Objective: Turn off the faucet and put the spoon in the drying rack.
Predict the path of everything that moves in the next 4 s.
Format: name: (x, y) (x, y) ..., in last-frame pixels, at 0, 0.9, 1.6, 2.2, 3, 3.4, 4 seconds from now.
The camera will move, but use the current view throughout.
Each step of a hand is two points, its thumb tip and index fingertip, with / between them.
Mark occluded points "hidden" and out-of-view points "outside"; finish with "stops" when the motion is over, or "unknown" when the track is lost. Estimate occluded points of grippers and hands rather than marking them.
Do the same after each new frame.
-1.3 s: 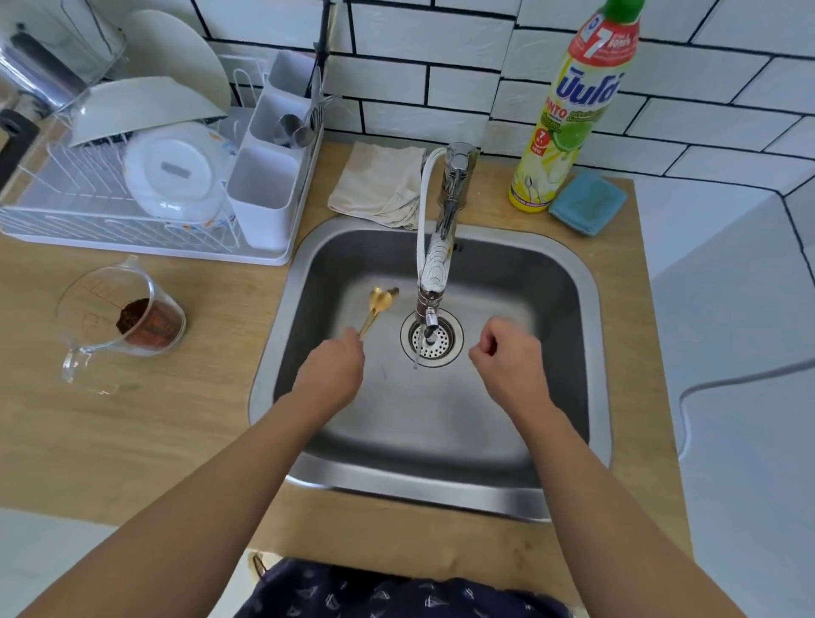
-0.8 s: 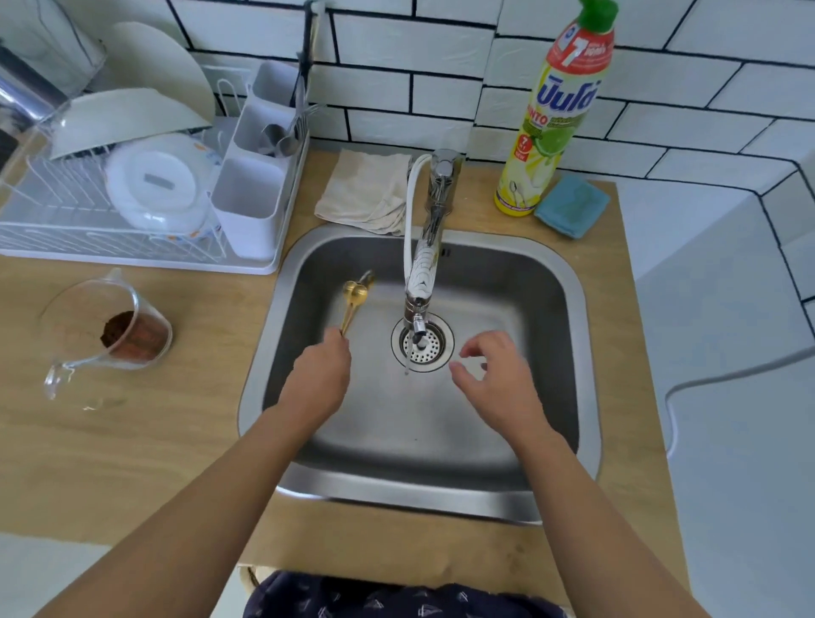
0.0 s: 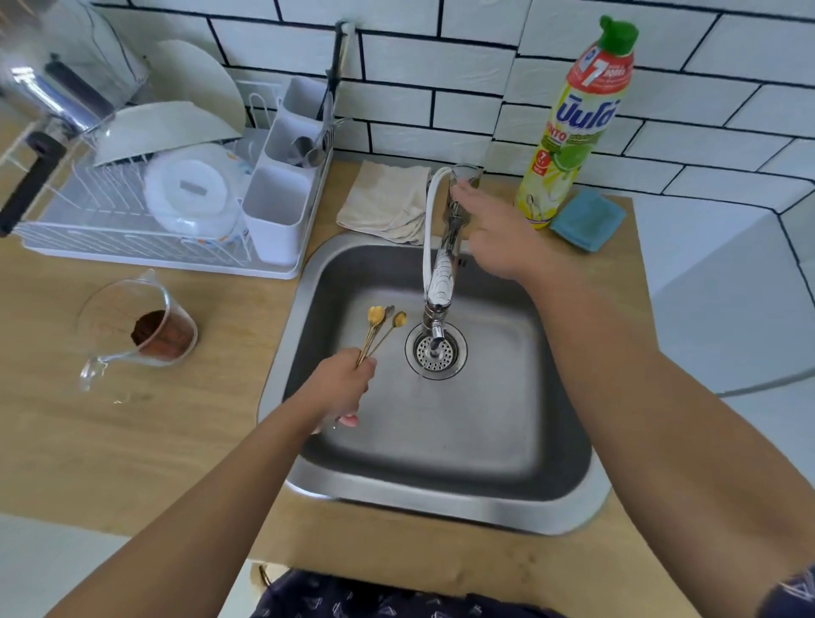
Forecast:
bunch of gold and silver spoons: (372, 342) (455, 370) (455, 375) (466, 371) (204, 231) (269, 204) (297, 174)
left hand: (373, 357)/(371, 374) (441, 386)/(422, 408) (370, 325)/(420, 352) (376, 320)/(415, 336) outside/(76, 243) (46, 224)/(136, 212) (152, 144)/(214, 165)
right hand: (483, 236)/(458, 189) (456, 354)/(440, 361) (459, 357)/(442, 366) (470, 358)/(457, 360) (198, 205)/(171, 220) (261, 182)/(247, 194) (282, 170)/(282, 180)

